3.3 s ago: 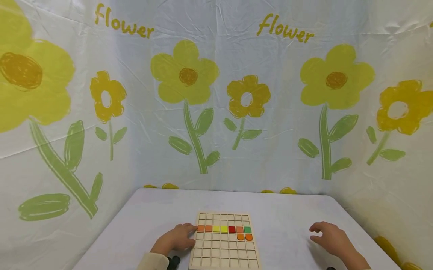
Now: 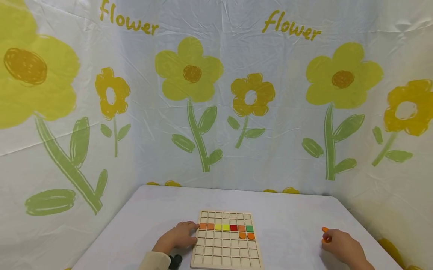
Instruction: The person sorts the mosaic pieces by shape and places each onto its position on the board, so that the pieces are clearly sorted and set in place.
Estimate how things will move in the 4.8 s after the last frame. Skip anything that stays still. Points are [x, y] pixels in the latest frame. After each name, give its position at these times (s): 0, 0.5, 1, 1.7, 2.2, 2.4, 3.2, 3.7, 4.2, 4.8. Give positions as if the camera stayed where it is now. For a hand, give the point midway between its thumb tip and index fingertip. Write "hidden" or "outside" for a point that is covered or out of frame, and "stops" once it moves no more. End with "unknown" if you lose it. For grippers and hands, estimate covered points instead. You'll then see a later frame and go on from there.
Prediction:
orange round mosaic piece: [326, 239] [305, 232] [289, 229] [269, 227] [257, 227] [252, 229] [241, 231] [237, 232] stops
right hand: [326, 246] [303, 239] [288, 235] [267, 232] [255, 232] [251, 232] [238, 235] [235, 237] stops

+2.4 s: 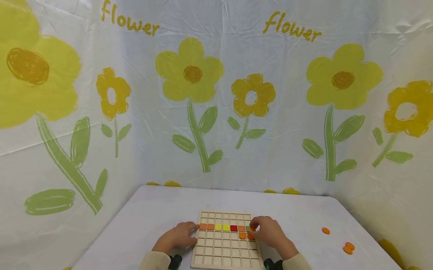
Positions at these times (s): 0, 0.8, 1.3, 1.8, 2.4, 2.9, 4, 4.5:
orange round mosaic piece: [252, 230] [241, 231] [237, 233] [235, 234] stops
right hand: [251, 233] [239, 236] [235, 238] [233, 238] [233, 238] [240, 238] [275, 234] [298, 233]

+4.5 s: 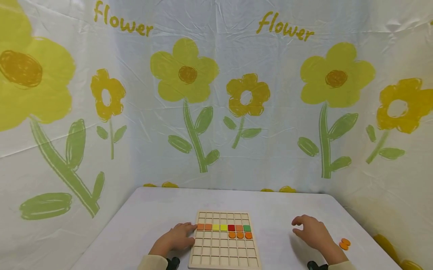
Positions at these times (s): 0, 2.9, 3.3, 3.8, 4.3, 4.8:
orange round mosaic piece: [344, 247] hidden [307, 235] [285, 229] [266, 228] [250, 229]

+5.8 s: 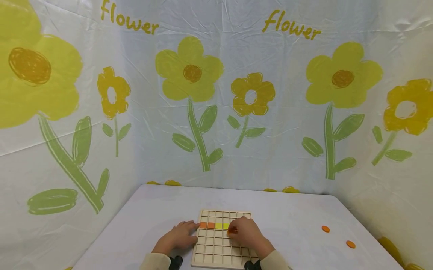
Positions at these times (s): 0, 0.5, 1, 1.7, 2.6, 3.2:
right hand: [229, 236] [225, 237] [225, 237] [234, 234] [269, 231] [300, 232]

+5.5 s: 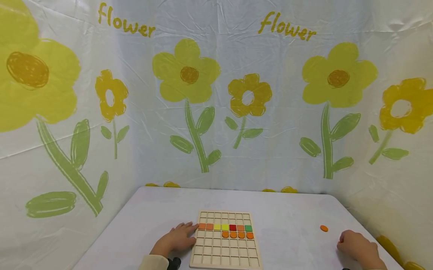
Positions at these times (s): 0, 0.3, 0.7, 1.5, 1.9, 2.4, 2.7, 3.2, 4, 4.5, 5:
orange round mosaic piece: hidden [332, 236] [313, 233] [276, 227] [261, 226] [250, 226] [242, 227] [231, 229] [220, 232] stops

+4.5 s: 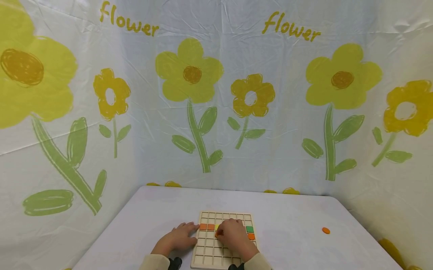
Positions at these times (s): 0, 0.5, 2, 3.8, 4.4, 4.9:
right hand: [217, 239] [217, 239] [270, 226] [326, 234] unknown

